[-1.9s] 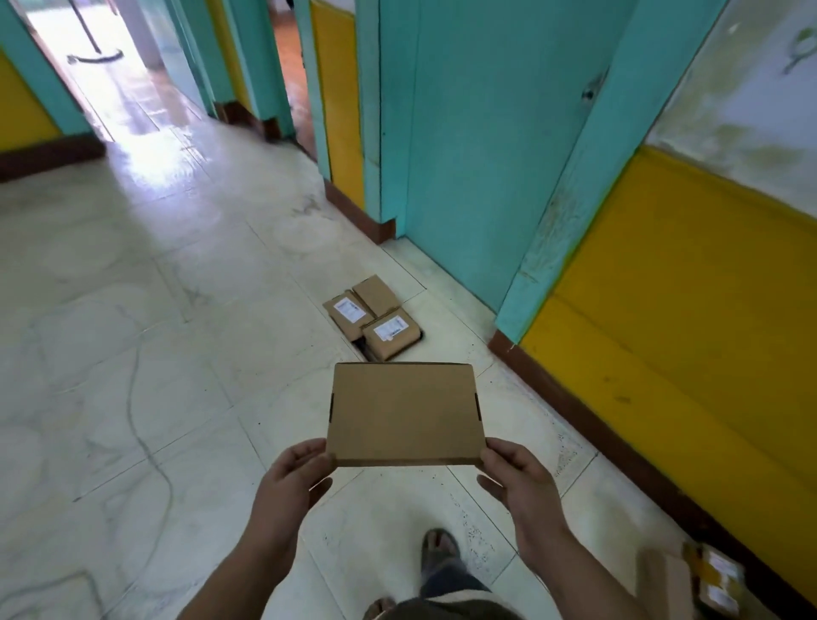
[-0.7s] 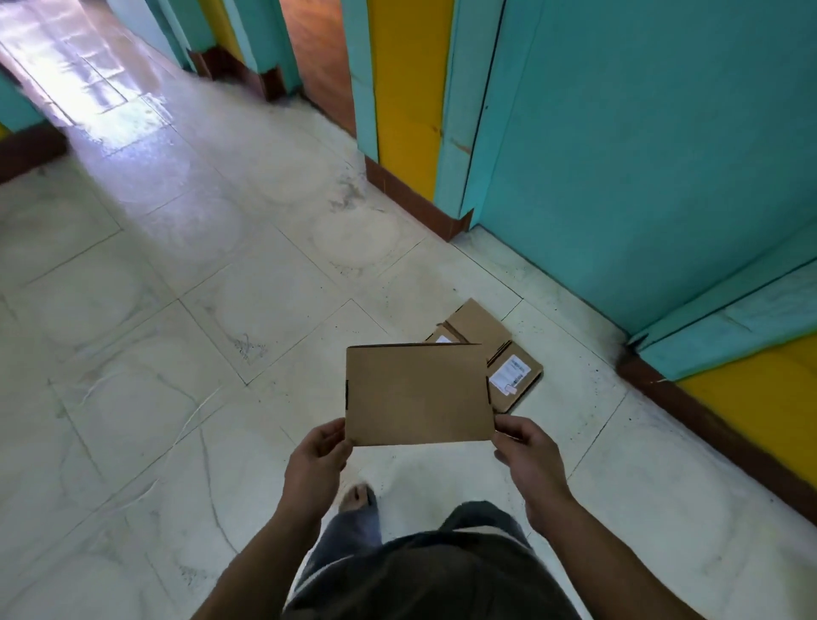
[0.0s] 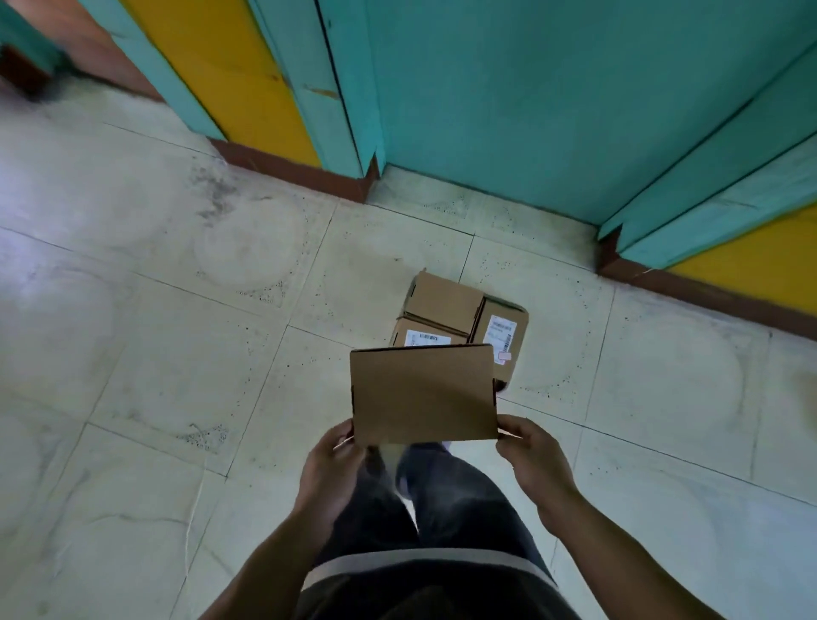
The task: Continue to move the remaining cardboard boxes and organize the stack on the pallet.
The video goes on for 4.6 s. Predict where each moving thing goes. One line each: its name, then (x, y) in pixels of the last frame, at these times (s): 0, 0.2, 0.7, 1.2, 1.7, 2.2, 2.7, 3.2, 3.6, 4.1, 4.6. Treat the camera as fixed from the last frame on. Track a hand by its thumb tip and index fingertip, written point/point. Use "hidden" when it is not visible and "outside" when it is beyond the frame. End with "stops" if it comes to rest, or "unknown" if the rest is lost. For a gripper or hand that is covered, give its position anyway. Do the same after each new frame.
plain flat cardboard box: (423, 394) (421, 377) (426, 352) (429, 352) (428, 352) (430, 357) (430, 357) (430, 357) hidden hidden hidden
left hand: (361, 434)/(364, 413) (370, 395)/(369, 374) (395, 354)/(400, 343) (400, 354)/(405, 345) (400, 352)/(403, 349) (409, 348)/(411, 346) (441, 314)/(448, 317) (561, 403)/(572, 406) outside outside outside
right hand: (503, 437)/(487, 414) (487, 408)/(477, 388) (460, 379)/(453, 361) (457, 379)/(451, 363) (460, 378)/(455, 365) (468, 382)/(465, 371) (506, 403)/(501, 386) (590, 587)/(596, 556) outside outside outside

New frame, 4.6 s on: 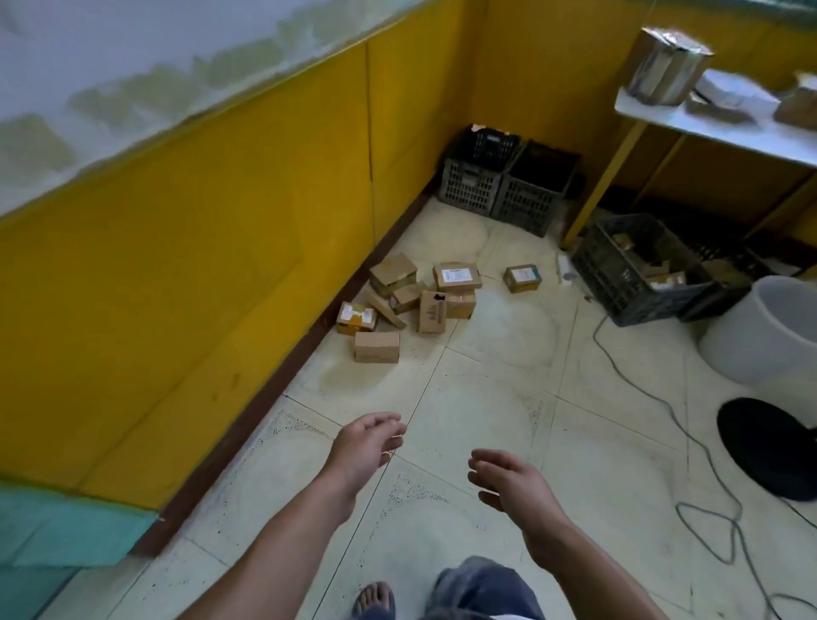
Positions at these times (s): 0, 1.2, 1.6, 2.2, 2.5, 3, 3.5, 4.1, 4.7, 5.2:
flat cardboard box with white label and red sticker: (386, 311) (386, 311) (386, 311) (386, 311) (384, 308) (387, 310) (397, 292) (398, 233) (400, 210) (399, 240)
left hand: (394, 421)/(403, 416) (390, 241)/(395, 239) (380, 270)/(383, 272) (376, 291)/(368, 286) (375, 291)/(367, 285) (374, 288)/(372, 288) (373, 276)/(374, 271) (372, 226)/(369, 227) (383, 218)/(377, 215) (415, 258)/(404, 261)
right hand: (479, 465)/(468, 454) (430, 257)/(425, 259) (409, 286)/(406, 289) (398, 315)/(402, 318) (396, 316)/(402, 321) (400, 318)/(397, 314) (419, 290)/(420, 296) (431, 223)/(430, 222) (448, 192)/(444, 192) (450, 208)/(441, 209)

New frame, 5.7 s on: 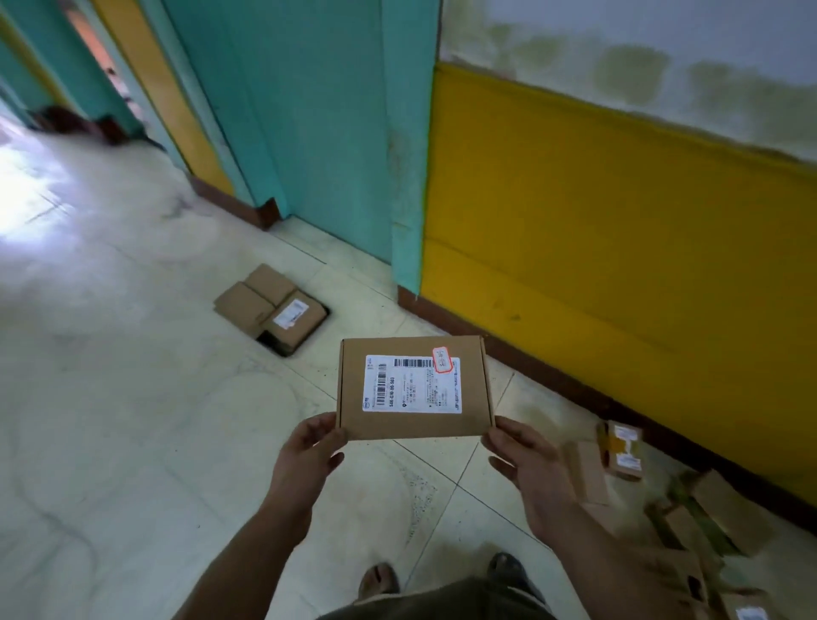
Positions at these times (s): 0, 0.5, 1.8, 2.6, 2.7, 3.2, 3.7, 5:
flat cardboard box with white label and red sticker: (414, 386) (261, 348) (108, 237) (180, 231) (192, 236) (255, 267) (271, 283) (274, 282)
left hand: (343, 435)/(344, 421) (181, 396)/(184, 386) (19, 230)/(32, 231) (124, 210)/(138, 211) (142, 215)/(154, 216) (213, 259)/(221, 256) (231, 272)/(240, 271) (219, 261)/(228, 261)
right hand: (490, 437)/(488, 422) (322, 357)/(318, 347) (126, 231)/(119, 226) (178, 229)/(176, 221) (189, 237)/(185, 229) (247, 275)/(247, 272) (260, 292)/(260, 289) (246, 292)/(252, 295)

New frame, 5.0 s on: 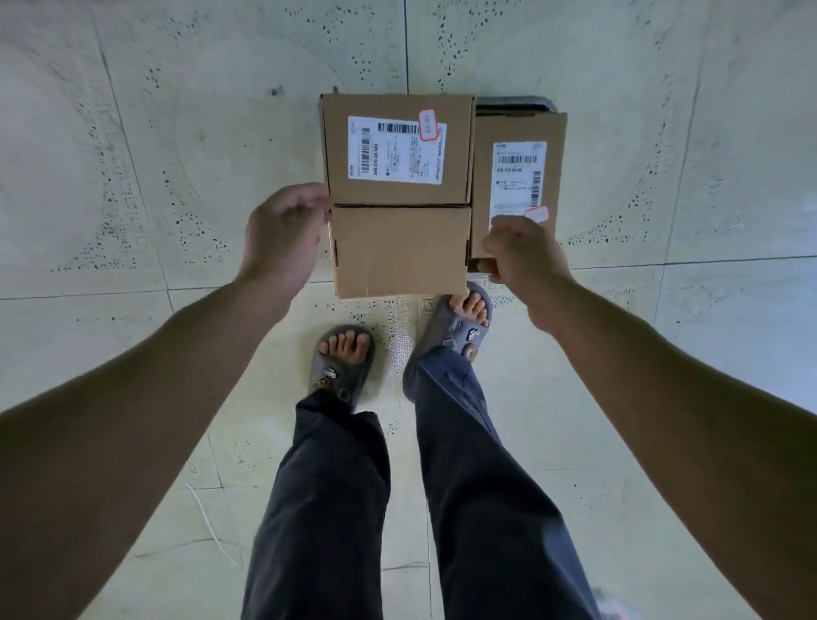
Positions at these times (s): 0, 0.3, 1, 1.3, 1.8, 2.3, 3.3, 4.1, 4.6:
left hand: (319, 210)/(334, 187) (357, 212)/(391, 185) unknown
right hand: (484, 241)/(481, 229) (563, 301)/(527, 314) unknown

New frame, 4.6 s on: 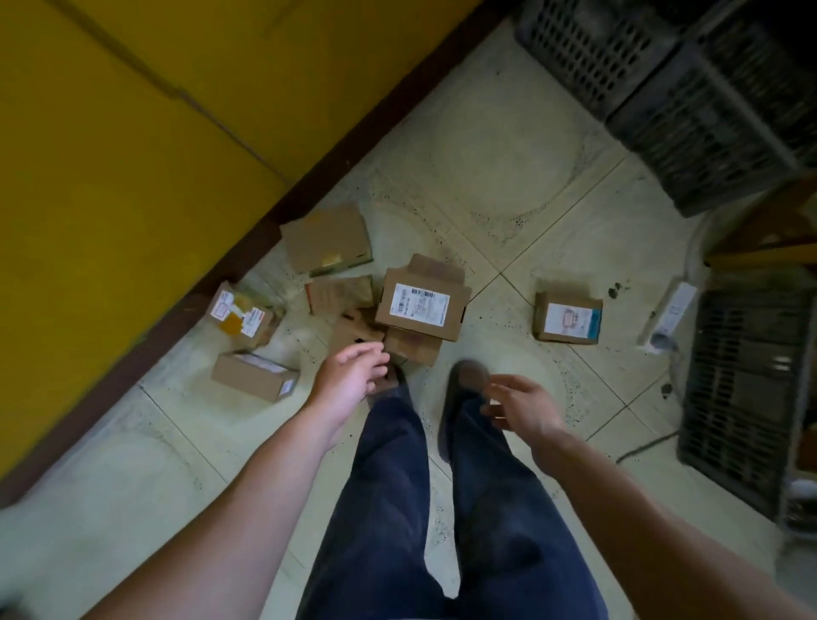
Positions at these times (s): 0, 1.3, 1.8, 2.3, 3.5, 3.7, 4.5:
flat cardboard box with white label: (421, 304) (429, 310) (422, 300) (355, 320) outside outside outside
left hand: (377, 350)/(385, 342) (395, 308)/(392, 300) (367, 318)/(357, 286) (245, 372)/(224, 311) unknown
right hand: (493, 390)/(485, 383) (456, 331)/(457, 317) (476, 333)/(486, 301) (463, 374)/(460, 310) outside outside outside

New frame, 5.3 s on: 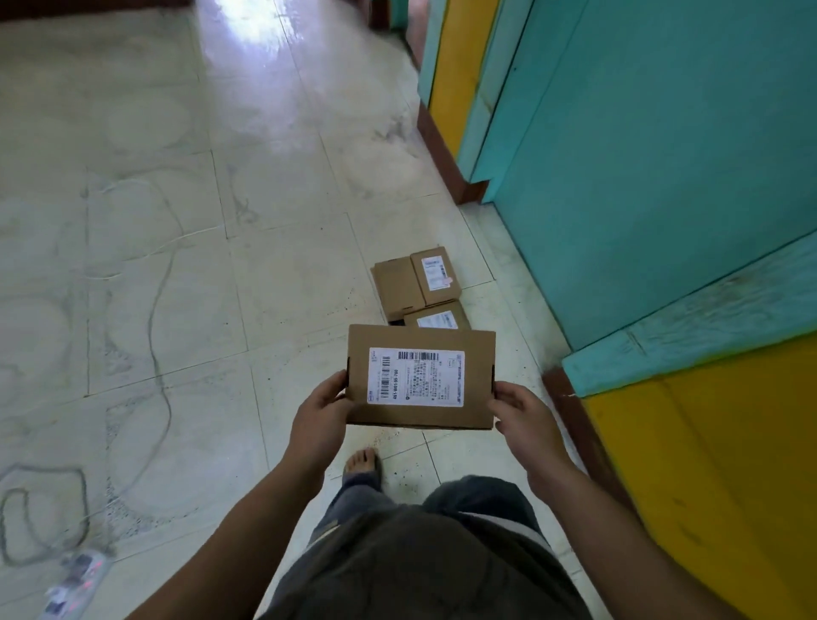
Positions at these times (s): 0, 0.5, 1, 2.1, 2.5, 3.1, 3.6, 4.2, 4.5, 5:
flat cardboard box with white label: (420, 376) (460, 291) (455, 296) (437, 317) stops
left hand: (352, 397)/(354, 367) (413, 312)/(412, 296) (429, 316)/(420, 304) (421, 327)/(419, 325) (420, 326)/(421, 323) (428, 299)/(431, 296) (442, 202)/(448, 198) (471, 138)/(484, 136) (502, 167)/(515, 174) (593, 359)/(603, 374)
right hand: (489, 395)/(486, 381) (511, 297)/(504, 288) (489, 295)/(484, 290) (464, 318)/(463, 316) (464, 316)/(462, 315) (473, 299)/(470, 299) (489, 229)/(483, 228) (512, 195)/(508, 186) (530, 233)/(531, 234) (561, 464)/(566, 459)

